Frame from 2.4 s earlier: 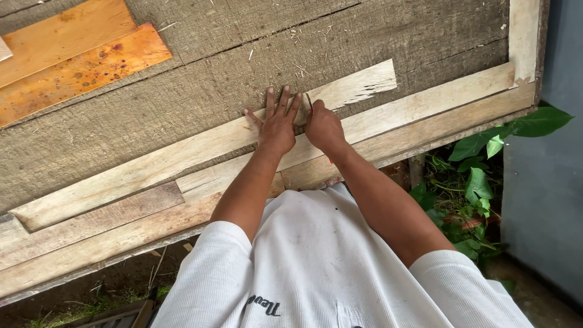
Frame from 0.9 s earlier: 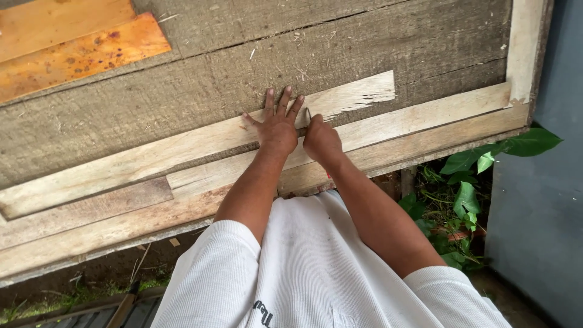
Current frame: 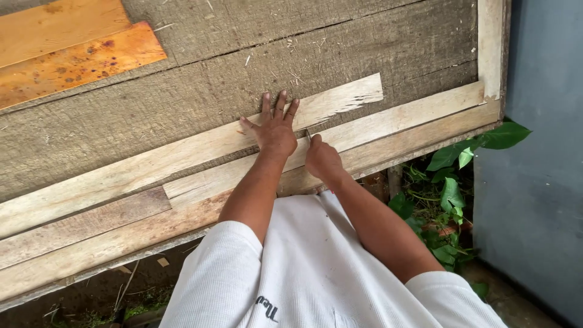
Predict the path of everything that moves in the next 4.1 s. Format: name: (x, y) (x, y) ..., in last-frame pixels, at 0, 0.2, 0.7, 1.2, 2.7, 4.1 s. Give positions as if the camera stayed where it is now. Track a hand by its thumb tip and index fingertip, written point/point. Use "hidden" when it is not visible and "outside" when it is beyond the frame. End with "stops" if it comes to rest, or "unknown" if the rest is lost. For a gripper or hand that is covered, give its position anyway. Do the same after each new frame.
red utility knife: (311, 139) (324, 158) (313, 134) (312, 133) (329, 162) (313, 136)
right hand: (312, 150)/(315, 149) (315, 139)/(320, 143) (304, 121)/(309, 122) (305, 122)/(308, 119) (318, 148)/(320, 151) (304, 118)/(309, 122)

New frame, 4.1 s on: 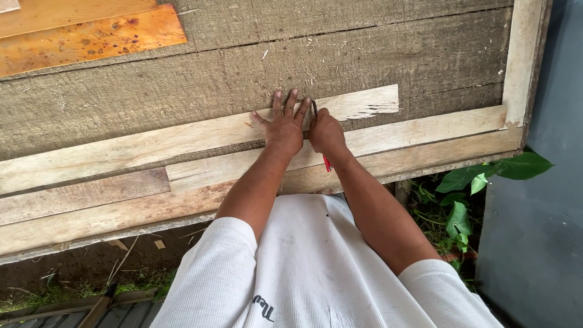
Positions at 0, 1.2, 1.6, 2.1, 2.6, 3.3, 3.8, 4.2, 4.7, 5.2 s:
red utility knife: (321, 138) (321, 154) (324, 163) (324, 138) (321, 137) (320, 138) (320, 153) (328, 160) (326, 106) (322, 103)
left hand: (290, 133)/(308, 100) (291, 132)/(307, 99) (296, 133)/(306, 99) (292, 135)/(306, 100) (291, 134)/(305, 100) (292, 136)/(306, 100) (293, 132)/(304, 101) (292, 135)/(305, 100) (301, 122)/(303, 105) (303, 116)/(302, 110)
right hand: (314, 119)/(319, 123) (315, 139)/(318, 140) (318, 153)/(320, 154) (314, 120)/(320, 126) (314, 117)/(320, 122) (312, 124)/(317, 126) (307, 142)/(314, 142) (318, 147)/(320, 151) (324, 119)/(322, 99) (322, 118)/(325, 106)

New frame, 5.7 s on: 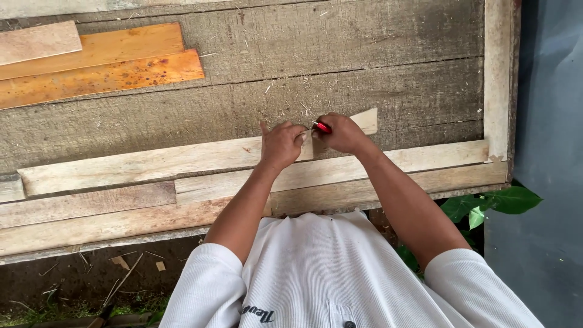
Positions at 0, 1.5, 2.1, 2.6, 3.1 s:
red utility knife: (323, 128) (337, 152) (360, 127) (359, 126) (357, 132)
short cracked veneer piece: (352, 127) (361, 89) (361, 89) (361, 88) (343, 90)
left hand: (305, 138)/(306, 131) (295, 160)/(298, 135) (317, 137)/(314, 117) (337, 120)/(330, 104) (322, 127)/(323, 125)
right hand: (316, 137)/(317, 128) (323, 155)/(324, 145) (348, 115)/(355, 114) (350, 111)/(353, 118) (344, 118)/(352, 122)

